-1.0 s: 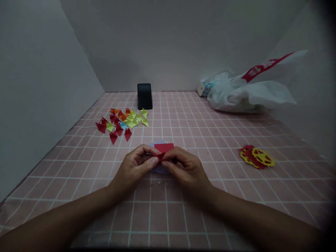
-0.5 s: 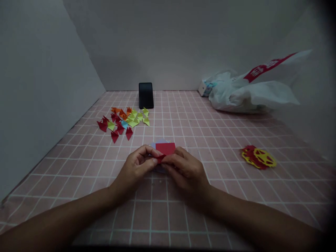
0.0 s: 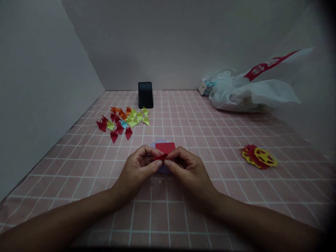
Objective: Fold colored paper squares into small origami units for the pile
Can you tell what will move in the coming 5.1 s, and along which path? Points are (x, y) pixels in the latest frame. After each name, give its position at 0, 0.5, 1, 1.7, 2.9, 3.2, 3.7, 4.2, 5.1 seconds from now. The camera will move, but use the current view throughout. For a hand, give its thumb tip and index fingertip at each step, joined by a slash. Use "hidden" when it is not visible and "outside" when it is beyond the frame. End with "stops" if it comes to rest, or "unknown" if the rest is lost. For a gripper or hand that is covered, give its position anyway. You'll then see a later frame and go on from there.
small folded red paper: (162, 157) (162, 157) (161, 157) (161, 158) (160, 160) (160, 162) (159, 164) (159, 164) (160, 168)
right hand: (165, 161)/(167, 164) (165, 161)/(168, 165) (164, 161)/(166, 164) (164, 160)/(168, 165) (163, 164)/(165, 165) (164, 164)/(163, 164) (166, 164)/(162, 168) (166, 164)/(164, 173) (162, 164)/(165, 170)

